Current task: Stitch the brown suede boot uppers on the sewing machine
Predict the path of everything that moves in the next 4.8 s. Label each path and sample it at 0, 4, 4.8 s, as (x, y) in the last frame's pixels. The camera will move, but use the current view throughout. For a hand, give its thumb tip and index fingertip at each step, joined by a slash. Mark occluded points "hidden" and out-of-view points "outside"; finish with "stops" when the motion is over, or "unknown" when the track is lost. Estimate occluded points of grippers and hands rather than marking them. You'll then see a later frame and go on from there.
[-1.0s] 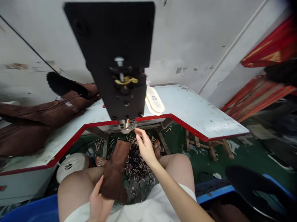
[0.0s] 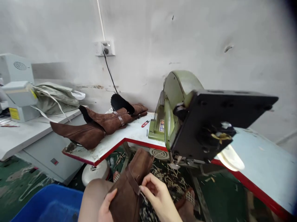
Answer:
brown suede boot upper: (130, 188) hidden (126, 116)

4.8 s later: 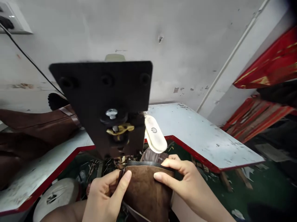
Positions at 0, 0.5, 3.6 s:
brown suede boot upper: (146, 188) (141, 185) (126, 191)
left hand: (131, 172)/(124, 194) (123, 169)/(120, 190) (118, 167)/(96, 186)
right hand: (153, 171)/(157, 179) (147, 165)/(151, 172) unknown

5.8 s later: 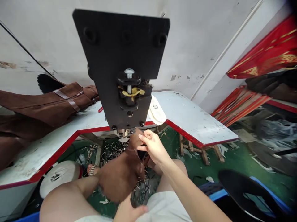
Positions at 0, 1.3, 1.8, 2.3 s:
brown suede boot upper: (122, 173) (120, 180) (117, 182) (116, 176)
left hand: (134, 183)/(136, 179) (122, 178)/(124, 173) unknown
right hand: (137, 133)/(146, 137) (124, 178)/(126, 178) (134, 161)/(133, 161) (129, 143)/(126, 146)

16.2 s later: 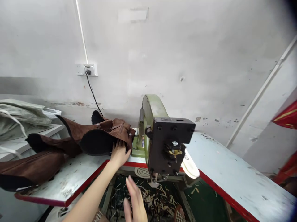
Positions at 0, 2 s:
brown suede boot upper: (121, 132) (86, 120)
brown suede boot upper: (30, 170) outside
left hand: (131, 149)/(129, 143) outside
right hand: (129, 201)/(129, 181) (47, 172)/(61, 157)

